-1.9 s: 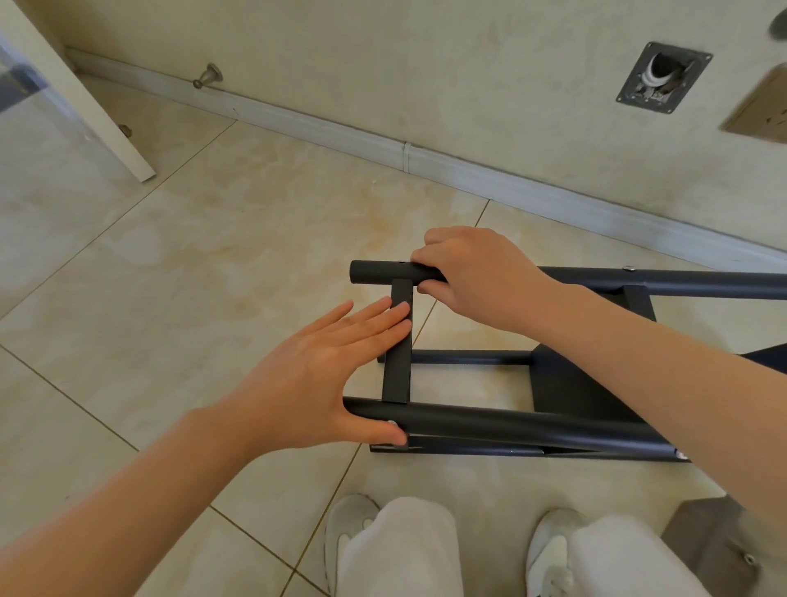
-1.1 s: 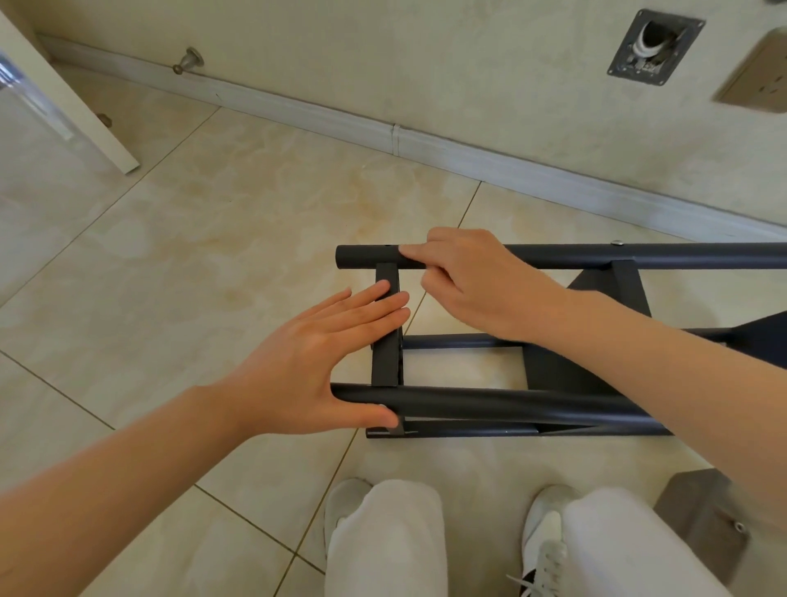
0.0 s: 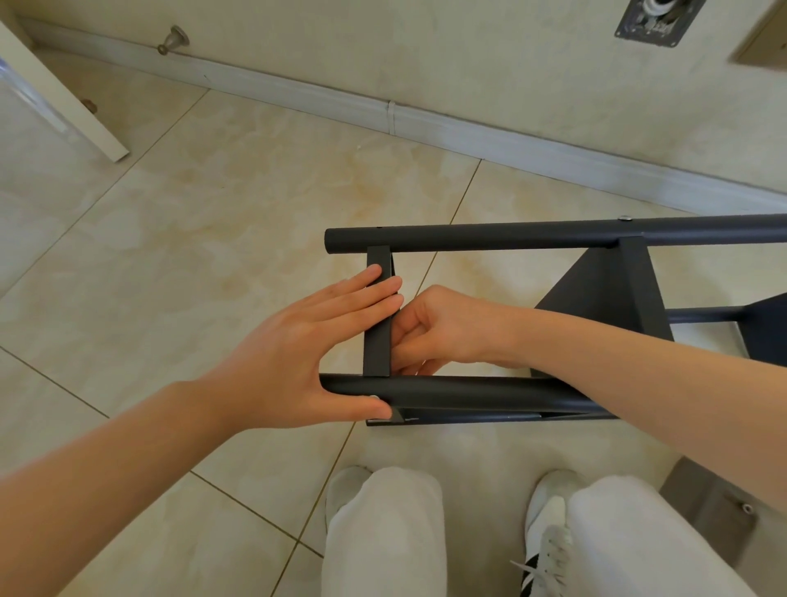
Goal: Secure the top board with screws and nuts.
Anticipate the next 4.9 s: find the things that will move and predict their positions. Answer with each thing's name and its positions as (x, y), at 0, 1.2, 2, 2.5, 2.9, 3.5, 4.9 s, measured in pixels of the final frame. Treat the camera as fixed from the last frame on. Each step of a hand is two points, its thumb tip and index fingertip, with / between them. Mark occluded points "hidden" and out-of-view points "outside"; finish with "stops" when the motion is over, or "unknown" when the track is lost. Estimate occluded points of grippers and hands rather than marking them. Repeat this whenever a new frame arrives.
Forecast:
black three-tier shelf rack: (603, 314) (604, 317) (603, 322) (603, 329) stops
left hand: (394, 403)/(397, 288) (391, 420)/(391, 307) (391, 426)/(394, 311) (394, 439)/(392, 323) (395, 451)/(391, 334) stops
right hand: (388, 360)/(377, 367) (380, 380)/(374, 392) (378, 384)/(375, 401) (374, 397)/(374, 414) (375, 410)/(371, 423) (379, 404)/(371, 416) (382, 410)/(381, 420)

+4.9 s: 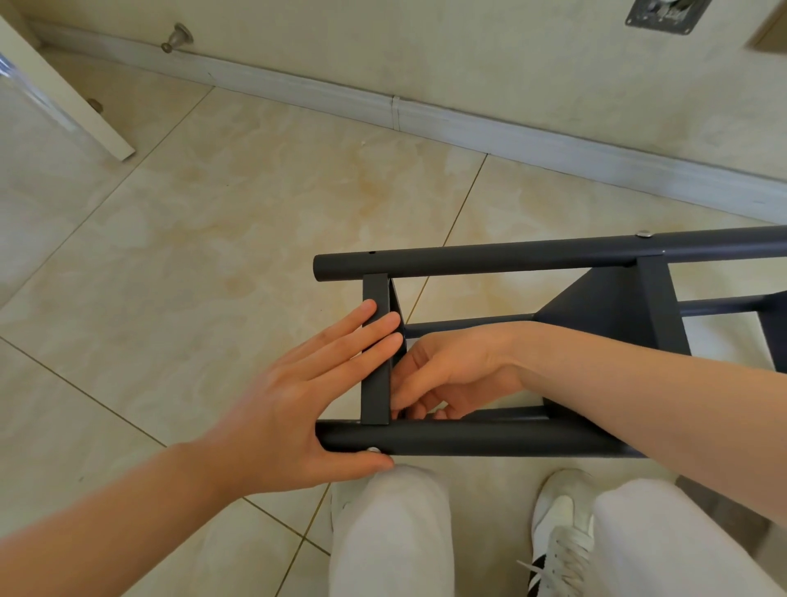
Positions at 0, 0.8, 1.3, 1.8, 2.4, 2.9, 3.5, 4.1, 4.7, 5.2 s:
black three-tier shelf rack: (615, 332) (616, 338) (612, 331) (607, 325) (604, 323) (603, 321) (613, 325) (628, 345) (663, 300) (632, 183)
left hand: (401, 447)/(395, 332) (401, 452)/(395, 336) (397, 446)/(394, 330) (397, 433)/(393, 324) (397, 429)/(393, 321) (396, 428)/(392, 319) (401, 421)/(397, 312) (385, 349)/(388, 350) (448, 257)/(383, 203) outside
right hand: (385, 410)/(384, 420) (378, 412)/(386, 428) (372, 402)/(373, 422) (379, 393)/(368, 408) (382, 392)/(369, 406) (383, 393)/(373, 410) (404, 382)/(392, 400) (487, 383)/(455, 353) (575, 280)/(520, 262) (630, 62)/(565, 3)

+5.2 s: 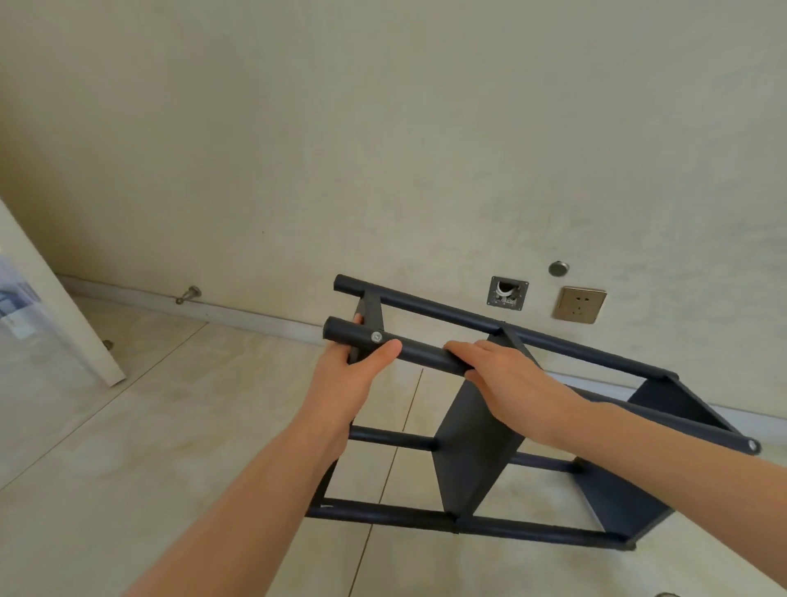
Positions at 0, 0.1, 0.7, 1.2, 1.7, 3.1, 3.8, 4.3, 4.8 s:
black three-tier shelf rack: (482, 425) (468, 412) (456, 360) (562, 418) (580, 480) (708, 550) outside (785, 560) outside
left hand: (391, 336)/(360, 313) (395, 305)/(369, 281) (516, 178)/(475, 176) (586, 250)/(559, 249) (630, 359)/(613, 330) (536, 365)/(523, 358) (695, 398)/(675, 396) (665, 389)/(669, 390) (756, 457)/(761, 417)
right hand: (469, 371)/(437, 349) (464, 346)/(436, 328) (506, 312)/(507, 280) (665, 309)/(666, 291) (679, 362)/(652, 329) (747, 546)/(776, 510) (708, 532)/(720, 503) (702, 528)/(745, 498) outside

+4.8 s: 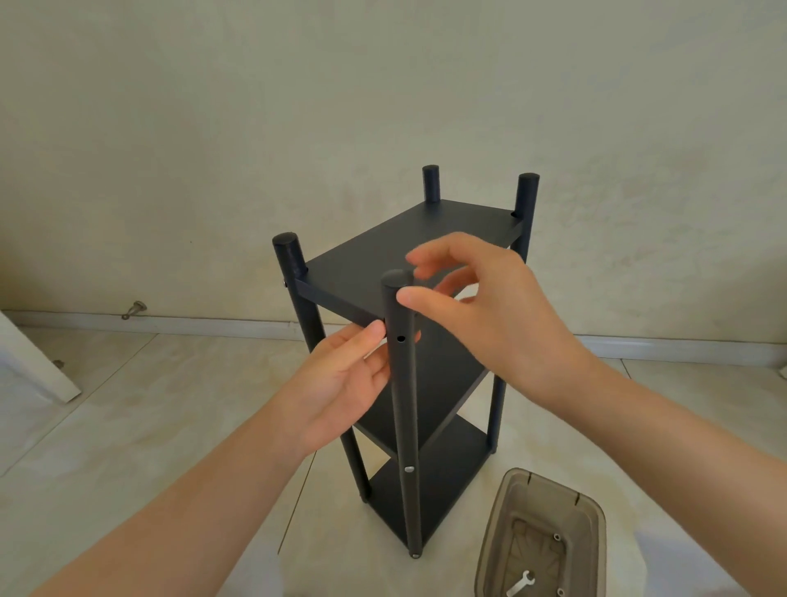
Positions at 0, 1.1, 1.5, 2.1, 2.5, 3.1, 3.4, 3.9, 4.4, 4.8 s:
black three-tier shelf rack: (418, 382) (424, 391) (435, 400) (441, 404) (448, 401) (456, 394) (460, 394) (458, 401) (440, 411) (442, 414)
long silver screw: outside outside outside outside outside hidden hidden hidden hidden (477, 396)
left hand: (388, 320)/(408, 302) (403, 328)/(422, 323) (429, 334)/(440, 327) (444, 339)/(460, 332) (449, 341)/(468, 331) (453, 343)/(473, 332) (454, 341)/(476, 333) (468, 344)/(487, 340) (472, 345)/(491, 330) (463, 347)/(481, 349)
right hand: (397, 289)/(404, 258) (453, 276)/(449, 266) (511, 453)/(514, 452) (472, 574)/(488, 575) outside outside outside outside (516, 523)/(511, 543) (490, 423)/(484, 408)

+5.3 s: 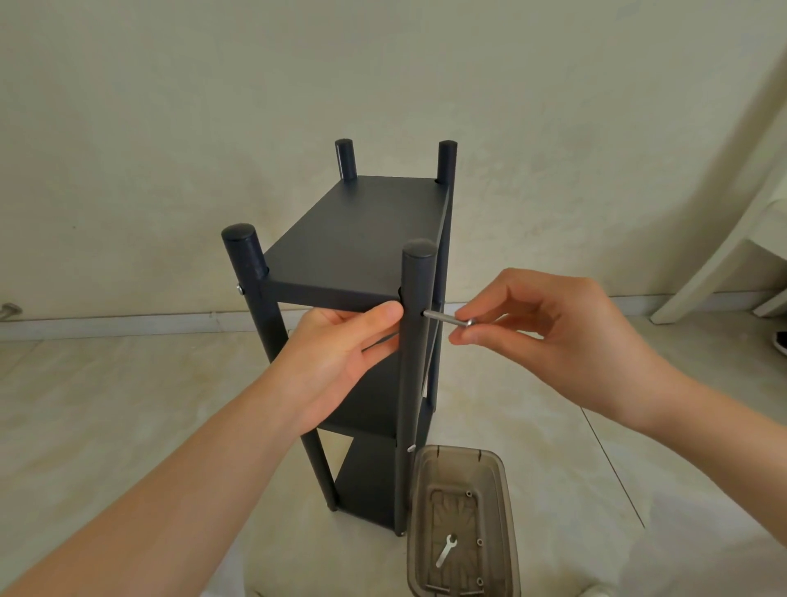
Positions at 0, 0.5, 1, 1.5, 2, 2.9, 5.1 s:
black three-tier shelf rack: (375, 379) (377, 378) (373, 380) (372, 381) (372, 382) (373, 380) (401, 362)
long silver screw: (448, 319) (433, 320) (426, 317) (427, 317) hidden hidden (439, 315)
left hand: (399, 306)/(415, 300) (400, 302)/(420, 300) (398, 303)/(418, 300) (398, 302)/(420, 300) (395, 303)/(414, 301) (392, 298)/(406, 289) (423, 301)/(395, 295)
right hand: (461, 339)/(460, 327) (430, 336)/(431, 325) (431, 329)/(430, 313) (425, 333)/(427, 318) (418, 312)/(431, 322) (406, 320)/(397, 276) (471, 529)/(466, 529)

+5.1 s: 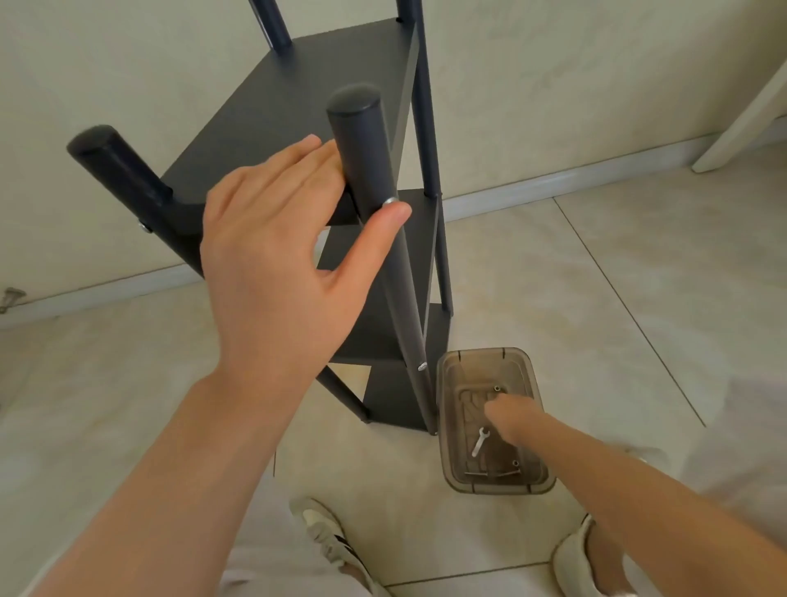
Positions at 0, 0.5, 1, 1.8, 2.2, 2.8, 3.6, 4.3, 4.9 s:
black three-tier shelf rack: (375, 281) (383, 272) (391, 274) (331, 306) (325, 302) (241, 301) (210, 334) (294, 335) (327, 334)
long silver screw: (390, 202) (386, 206) (395, 201) hidden hidden hidden hidden hidden (269, 434)
left hand: (385, 191)/(352, 192) (379, 214)/(341, 182) (387, 193)/(353, 191) (408, 178)/(379, 155) (336, 168)/(319, 151) (131, 167)/(154, 179) (2, 357)/(37, 333) (203, 427)/(212, 410) (264, 440)/(263, 419)

